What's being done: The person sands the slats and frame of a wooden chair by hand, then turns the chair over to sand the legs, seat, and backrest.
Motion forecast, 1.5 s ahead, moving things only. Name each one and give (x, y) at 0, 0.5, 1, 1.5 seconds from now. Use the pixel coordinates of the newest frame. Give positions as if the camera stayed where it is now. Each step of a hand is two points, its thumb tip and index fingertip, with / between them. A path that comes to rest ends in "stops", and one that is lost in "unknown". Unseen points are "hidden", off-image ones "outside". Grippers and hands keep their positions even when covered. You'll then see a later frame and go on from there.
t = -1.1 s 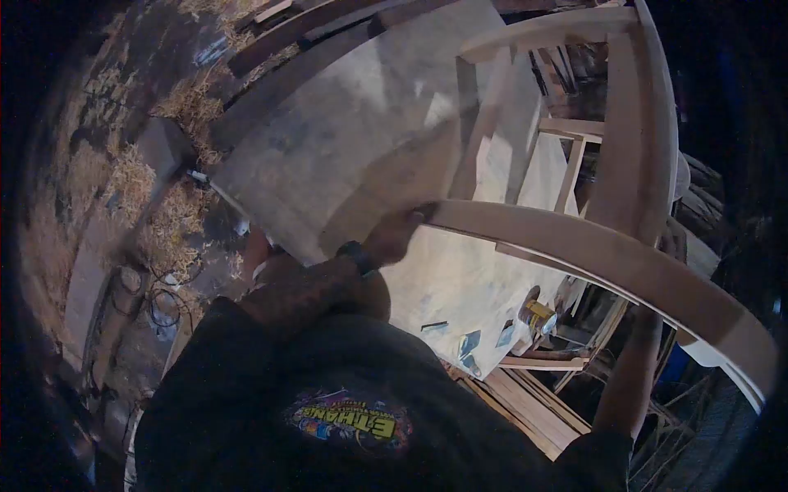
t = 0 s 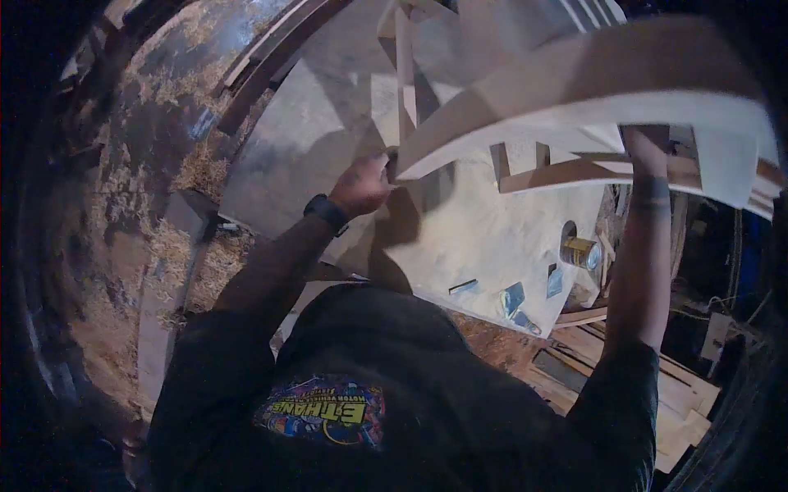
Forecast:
wooden chair: (554, 92) (601, 114) (601, 114) (568, 103)
folded blue-grey sandpaper: (392, 164) (354, 224) (428, 232) (409, 184)
left hand: (386, 174)/(389, 167) (350, 212)/(359, 200) (396, 210)/(395, 190) (491, 61)/(544, 40)
right hand: (609, 88)/(613, 80) (565, 186)/(577, 176) (435, 236)/(435, 216) (403, 178)/(417, 170)

